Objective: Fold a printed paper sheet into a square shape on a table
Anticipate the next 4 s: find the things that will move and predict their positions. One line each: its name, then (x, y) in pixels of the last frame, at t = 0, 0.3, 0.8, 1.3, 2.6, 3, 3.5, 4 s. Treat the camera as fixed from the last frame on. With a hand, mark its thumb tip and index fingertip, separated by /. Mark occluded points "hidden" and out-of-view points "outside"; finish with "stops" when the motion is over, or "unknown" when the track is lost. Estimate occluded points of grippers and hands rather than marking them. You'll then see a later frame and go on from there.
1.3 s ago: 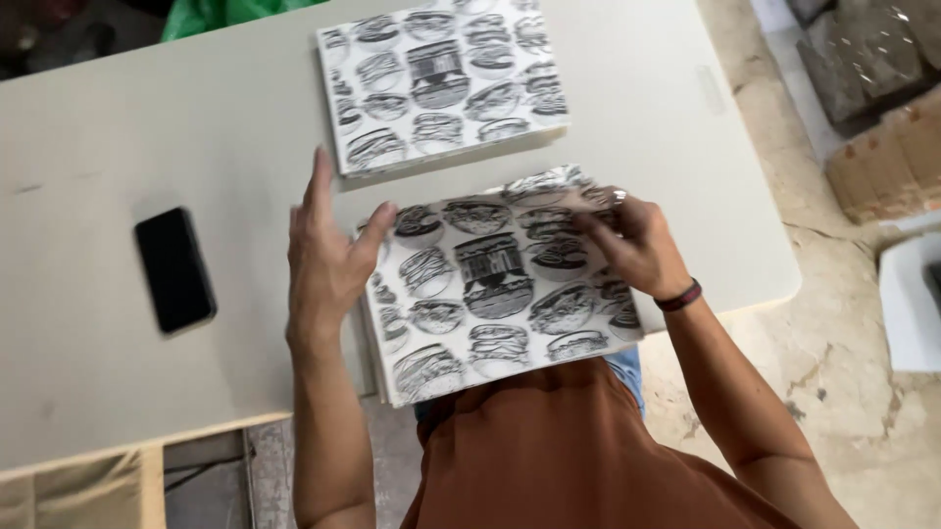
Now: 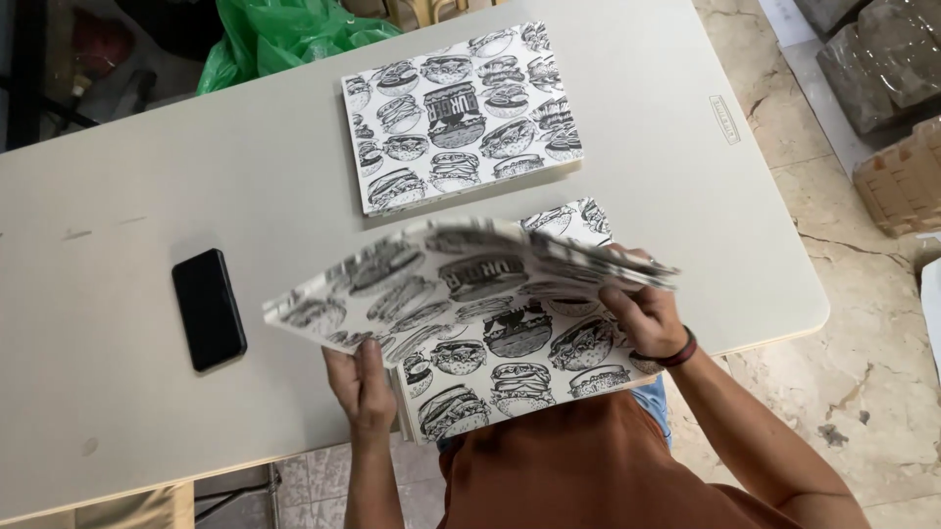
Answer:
bunch of burger-print paper sheets: (479, 275) (469, 176) (461, 89) (466, 105) stops
left hand: (370, 345)/(342, 312) (355, 226)/(356, 218) (368, 108)/(371, 95) (383, 126)/(388, 128) (369, 150)/(370, 131) (388, 140)/(364, 113) (416, 210)/(375, 162) (413, 201)/(377, 166)
right hand: (608, 288)/(595, 281) (589, 163)/(594, 160) (541, 72)/(554, 70) (540, 94)/(554, 91) (559, 96)/(562, 93) (560, 92)/(564, 95) (567, 168)/(574, 129) (567, 160)/(572, 138)

